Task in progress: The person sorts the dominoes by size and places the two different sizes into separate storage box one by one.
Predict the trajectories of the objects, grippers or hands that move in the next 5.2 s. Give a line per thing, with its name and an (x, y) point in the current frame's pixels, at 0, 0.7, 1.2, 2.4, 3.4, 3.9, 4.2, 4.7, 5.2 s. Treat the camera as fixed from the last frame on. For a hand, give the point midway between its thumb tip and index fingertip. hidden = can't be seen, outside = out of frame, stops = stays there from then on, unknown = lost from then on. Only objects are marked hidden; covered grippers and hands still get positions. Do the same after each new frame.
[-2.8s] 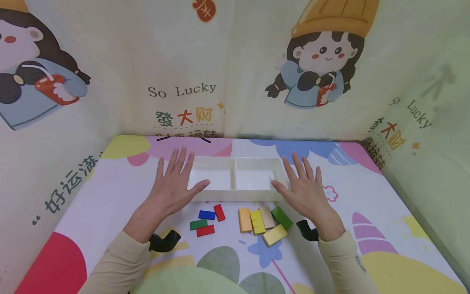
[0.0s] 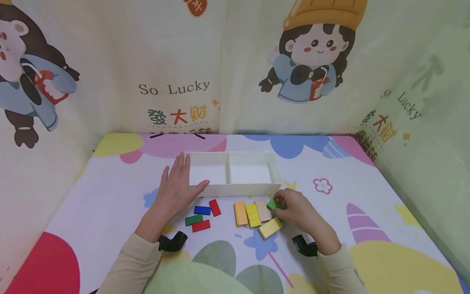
large light green domino: (276, 207) (280, 201) (277, 195) (257, 169) (240, 168) stops
right hand: (275, 208) (277, 204) (273, 198) (253, 171) (238, 170) (237, 171) (242, 170) stops

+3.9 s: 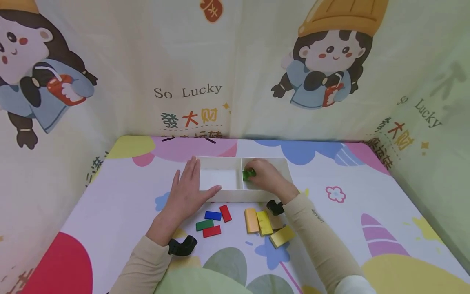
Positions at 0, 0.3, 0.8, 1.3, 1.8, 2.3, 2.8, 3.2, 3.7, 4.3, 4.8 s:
right hand: (248, 176) (253, 175) (254, 173) (255, 172) (253, 173) (264, 172) (280, 184) (280, 196) (281, 210) (273, 220) (270, 222)

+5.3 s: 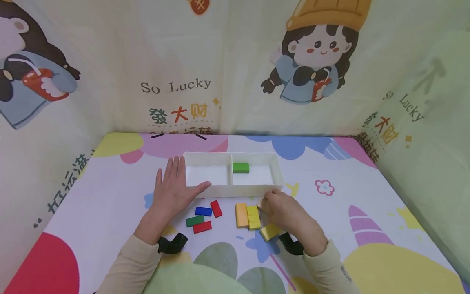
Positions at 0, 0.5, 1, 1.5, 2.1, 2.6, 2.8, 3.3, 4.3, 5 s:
large natural wood domino: (264, 206) (264, 205) (265, 198) (262, 190) (257, 178) (252, 174) (250, 174) (245, 175) (241, 176) (241, 176)
right hand: (265, 209) (265, 208) (269, 203) (266, 196) (260, 182) (253, 176) (251, 176) (246, 176) (238, 176) (244, 175)

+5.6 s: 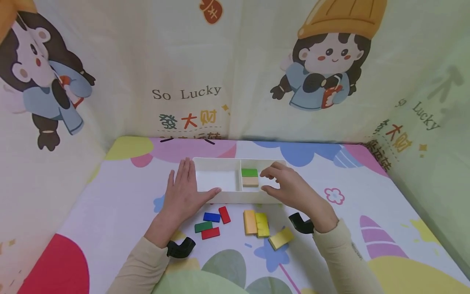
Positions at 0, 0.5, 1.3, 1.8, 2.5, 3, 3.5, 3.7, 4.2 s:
large bright yellow domino: (262, 225) (262, 225) (262, 224) (263, 220) (265, 216) (266, 216) (265, 215) (266, 214) (269, 211)
right hand: (262, 186) (265, 207) (257, 228) (257, 224) (268, 220) (268, 220) (268, 219) (268, 218) (270, 214)

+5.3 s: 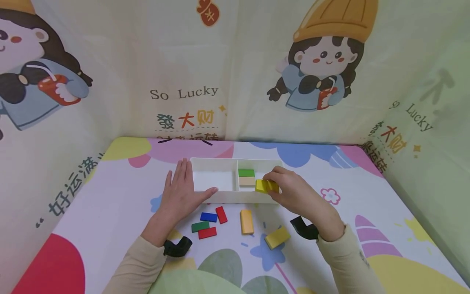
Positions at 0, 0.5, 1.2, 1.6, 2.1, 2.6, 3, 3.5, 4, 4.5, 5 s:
large bright yellow domino: (267, 186) (261, 180) (251, 185) (248, 187) stops
right hand: (266, 190) (261, 183) (252, 187) (249, 188) (249, 188) (254, 183) (265, 187) (259, 211) (246, 222) (241, 227) (246, 222)

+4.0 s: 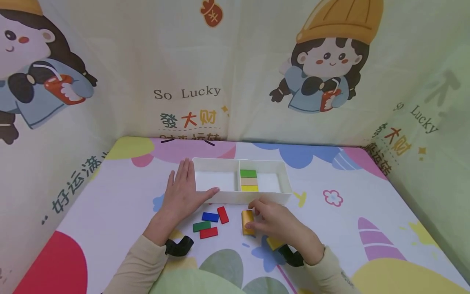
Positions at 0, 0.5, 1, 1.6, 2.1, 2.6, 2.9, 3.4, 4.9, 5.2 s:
large orange domino: (248, 222) (248, 221) (249, 218) (254, 216) (258, 208) (265, 195) (269, 183) (267, 178) stops
right hand: (247, 223) (242, 227) (247, 223) (253, 220) (256, 212) (263, 199) (267, 186) (266, 180) stops

